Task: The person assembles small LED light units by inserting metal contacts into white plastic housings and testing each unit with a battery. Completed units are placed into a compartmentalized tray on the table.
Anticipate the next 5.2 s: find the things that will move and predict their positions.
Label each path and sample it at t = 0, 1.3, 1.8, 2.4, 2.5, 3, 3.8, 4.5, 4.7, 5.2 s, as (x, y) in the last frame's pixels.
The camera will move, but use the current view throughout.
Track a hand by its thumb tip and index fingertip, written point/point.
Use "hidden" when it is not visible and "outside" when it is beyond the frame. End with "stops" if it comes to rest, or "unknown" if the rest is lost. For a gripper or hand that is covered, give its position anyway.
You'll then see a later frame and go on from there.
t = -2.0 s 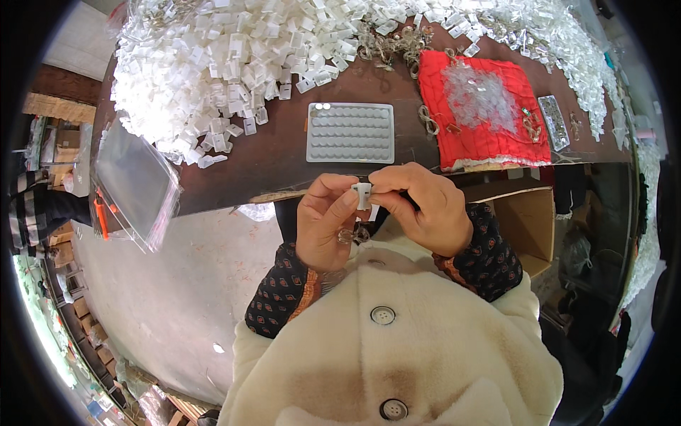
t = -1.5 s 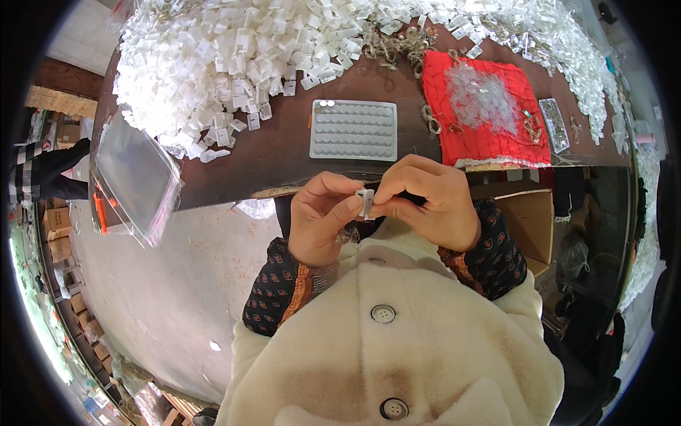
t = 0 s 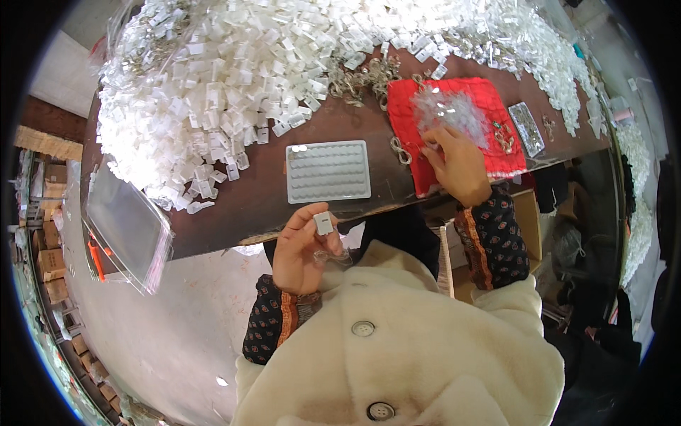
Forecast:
white plastic battery housing: (200, 207) (200, 207) (200, 207) (200, 207) (200, 207) (276, 208) (311, 245) (314, 255) (311, 252) (299, 233)
coiled LED wire string: (400, 151) (380, 181) (342, 246) (332, 222) (331, 221) (323, 238) (334, 249) (327, 257) (324, 256) (361, 258)
left hand: (310, 222)/(322, 203) (340, 227)/(337, 212) (330, 244)/(334, 237) (227, 214)/(223, 203) (205, 213)/(199, 202) (272, 218)/(266, 213) (321, 258)/(309, 247) (327, 267)/(312, 253) (324, 267)/(307, 253) (311, 253)/(292, 249)
right hand: (426, 150)/(428, 140) (364, 211)/(363, 183) (352, 245)/(344, 231) (350, 224)/(345, 216) (349, 223)/(344, 215) (339, 238)/(332, 226) (348, 249)/(344, 242) (340, 254)/(333, 248) (338, 255)/(328, 250) (331, 253)/(316, 234)

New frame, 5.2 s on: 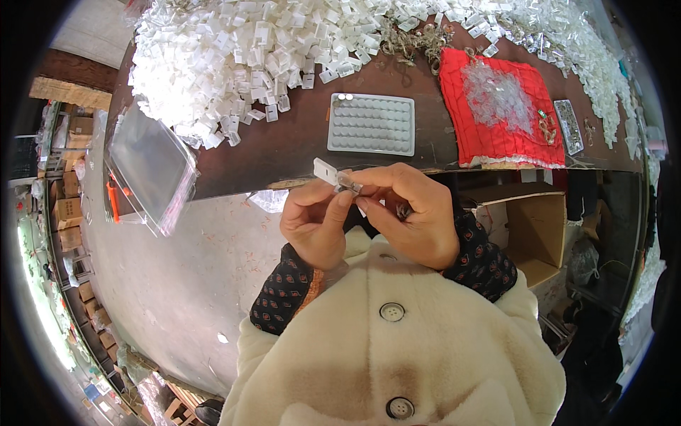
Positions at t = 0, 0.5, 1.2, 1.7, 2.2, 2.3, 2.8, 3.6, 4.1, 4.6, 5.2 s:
white plastic battery housing: (336, 178) (330, 176) (327, 172) (320, 159) (319, 157) (319, 156) (313, 150) (312, 151) (309, 150) (322, 161) (350, 179)
coiled LED wire string: (401, 211) (394, 209) (384, 209) (356, 194) (343, 197) (342, 197) (337, 192) (337, 194) (333, 194) (341, 214) (359, 231)
silver button cell battery: (349, 97) (349, 97) (349, 97) (349, 97) (342, 107) (340, 109) (332, 121) (320, 162) hidden hidden hidden
silver button cell battery: (342, 97) (342, 97) (342, 97) (342, 97) hidden hidden hidden hidden (336, 105) (319, 171) hidden
left hand: (346, 202)/(327, 194) (340, 197)/(322, 189) (327, 193)/(316, 182) (319, 178)/(312, 167) (315, 173)/(312, 164) (315, 173)/(311, 163) (308, 168)/(305, 157) (307, 170)/(306, 158) (302, 167)/(302, 156) (313, 180)/(310, 167) (328, 185)/(338, 178)
right hand: (368, 203)/(357, 179) (363, 202)/(370, 184) (352, 201)/(361, 185) (364, 154)/(354, 138) (351, 98)/(349, 92) (352, 100)/(349, 92) (343, 122)/(337, 111) (343, 142)/(331, 129) (341, 110)/(338, 102) (340, 168)/(329, 160) (354, 163)/(348, 152)

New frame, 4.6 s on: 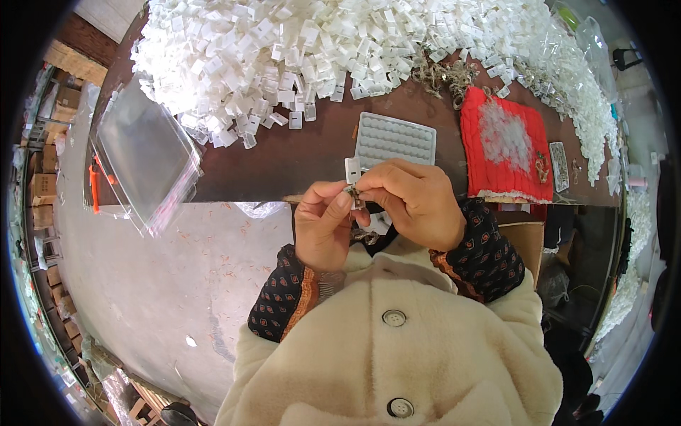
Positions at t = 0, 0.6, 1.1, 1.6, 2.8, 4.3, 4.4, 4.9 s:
white plastic battery housing: (353, 181) (382, 203) (378, 208) (379, 199) (385, 196) (433, 197) (443, 198) (434, 198)
coiled LED wire string: (367, 236) (385, 255) (393, 258) (395, 248) (394, 242) hidden (437, 244) (435, 246)
left hand: (340, 199)/(339, 186) (359, 206)/(368, 201) (350, 202)/(370, 189) (357, 196)/(374, 185) (370, 190)/(380, 188) (421, 192)/(426, 184) (431, 193)/(436, 185) (419, 194)/(426, 184)
right hand: (373, 191)/(366, 183) (391, 189)/(383, 177) (393, 221)/(390, 212) (391, 208)/(390, 198) (484, 161)/(488, 155) (501, 173)/(500, 164) (487, 188)/(486, 179) (463, 203)/(462, 185)

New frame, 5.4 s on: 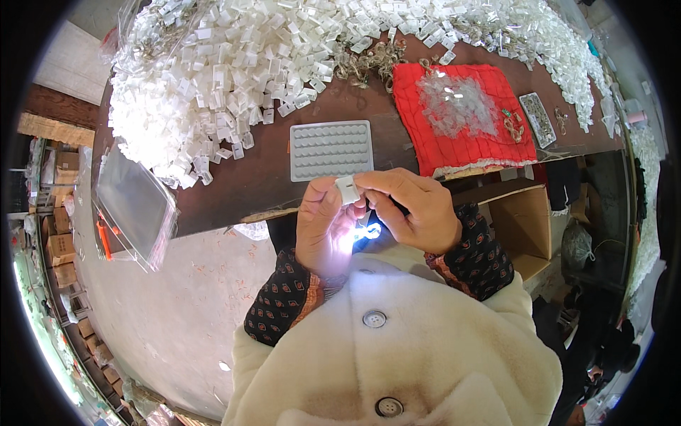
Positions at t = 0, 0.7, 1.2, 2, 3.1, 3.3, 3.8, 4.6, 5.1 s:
white plastic battery housing: (348, 190) (356, 197) (349, 205) (378, 197) (375, 196) (379, 200) (386, 198) (383, 205) (391, 202)
coiled LED wire string: (365, 231) (372, 236) (371, 241) (384, 239) hidden hidden hidden hidden hidden
left hand: (326, 190)/(339, 182) (335, 197)/(343, 190) (332, 202)/(333, 196) (369, 190)/(372, 185) (366, 187)/(373, 184) (371, 192)/(375, 187) (377, 189)/(382, 186) (373, 196)/(378, 195) (381, 197)/(390, 193)
right hand: (375, 194)/(363, 180) (372, 190)/(363, 185) (362, 203)/(363, 199) (452, 162)/(453, 153) (539, 129)/(546, 127) (559, 127)/(566, 122) (555, 114)/(564, 107) (539, 113)/(541, 109) (560, 118)/(570, 114)

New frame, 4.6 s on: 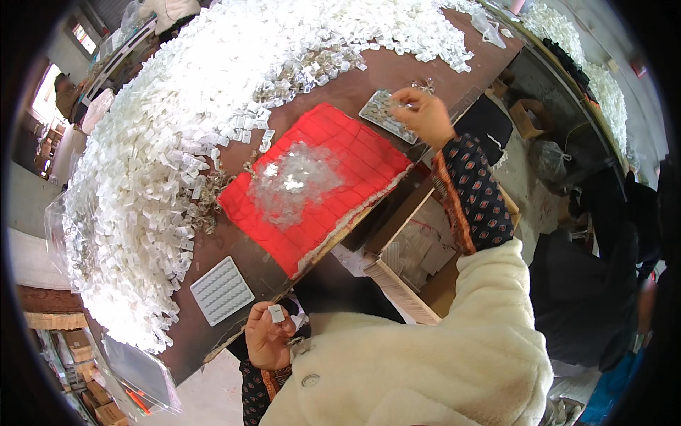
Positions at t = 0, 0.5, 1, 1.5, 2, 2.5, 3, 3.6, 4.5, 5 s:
white plastic battery housing: (277, 313) (274, 313) (259, 319) (242, 332) hidden hidden hidden hidden hidden hidden
coiled LED wire string: hidden hidden hidden hidden hidden (210, 261) (252, 341) (256, 322) (268, 321) (238, 337)
left hand: (262, 313)/(270, 306) (263, 315)/(271, 305) (249, 326)/(254, 306) (234, 330)/(244, 317) (239, 326)/(245, 319) (219, 306)/(223, 293) (237, 329)/(235, 319) (112, 318)/(124, 318) (176, 262)/(169, 262) (212, 335)/(210, 334)
right hand: (391, 109)/(393, 102) (432, 83)/(440, 69) (268, 148)/(272, 142) (272, 139)/(274, 133) (250, 133)/(248, 125) (224, 260)/(208, 253) (243, 328)/(220, 326) (248, 311)/(240, 305) (261, 309)/(252, 304) (223, 321)/(216, 313)

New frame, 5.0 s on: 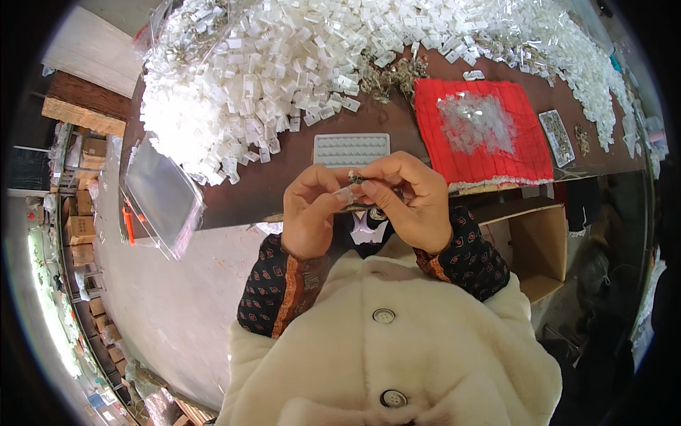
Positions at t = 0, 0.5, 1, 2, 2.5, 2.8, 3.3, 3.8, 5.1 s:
white plastic battery housing: (345, 195) (334, 200) (333, 211) (323, 204) (318, 203) (317, 204) (312, 201) (302, 201) (306, 194)
coiled LED wire string: (376, 213) (380, 234) (373, 239) (355, 240) (351, 238) (351, 237) (347, 237) (345, 208) (351, 210)
left hand: (340, 195)/(337, 192) (342, 219)/(324, 196) (351, 228)/(324, 216) (336, 224)/(316, 216) (329, 221)/(310, 215) (330, 221)/(311, 216) (323, 218)/(304, 212) (312, 216)/(295, 211) (307, 209)/(300, 203)
right hand: (371, 187)/(368, 175) (370, 212)/(369, 202) (363, 218)/(360, 207) (352, 222)/(353, 201) (349, 224)/(353, 197) (345, 222)/(352, 191) (342, 221)/(347, 185) (340, 219)/(341, 183) (336, 216)/(341, 186)

